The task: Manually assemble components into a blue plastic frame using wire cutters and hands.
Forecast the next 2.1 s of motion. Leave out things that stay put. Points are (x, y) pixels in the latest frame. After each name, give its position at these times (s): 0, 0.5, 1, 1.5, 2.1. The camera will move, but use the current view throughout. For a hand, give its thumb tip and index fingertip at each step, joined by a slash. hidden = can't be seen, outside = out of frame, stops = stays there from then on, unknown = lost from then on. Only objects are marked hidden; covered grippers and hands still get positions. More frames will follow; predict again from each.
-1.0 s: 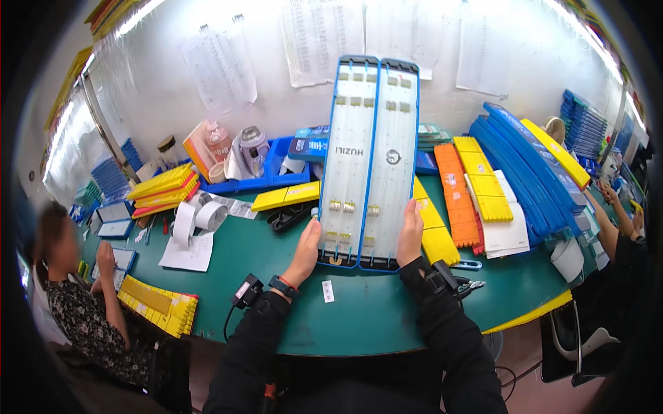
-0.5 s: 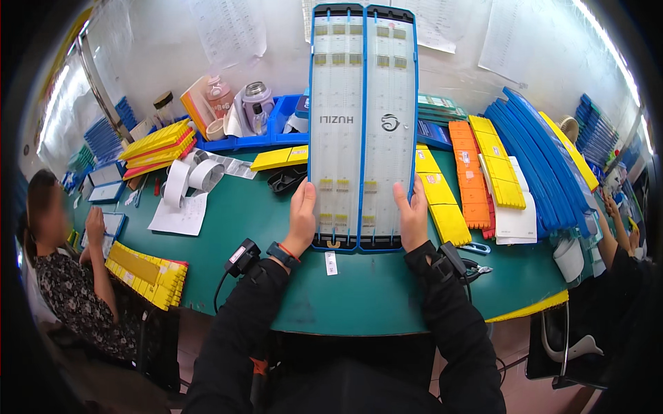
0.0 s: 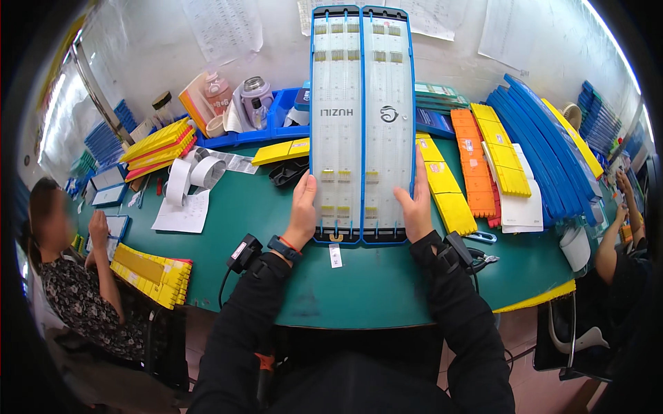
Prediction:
left hand: (311, 174)/(328, 167) (313, 176)/(328, 168) (313, 175)/(328, 167) (331, 183)/(331, 172) (338, 189)/(332, 173)
right hand: (399, 189)/(414, 146) (393, 187)/(414, 146) (378, 190)/(410, 148) (388, 188)/(411, 151) (399, 193)/(413, 151)

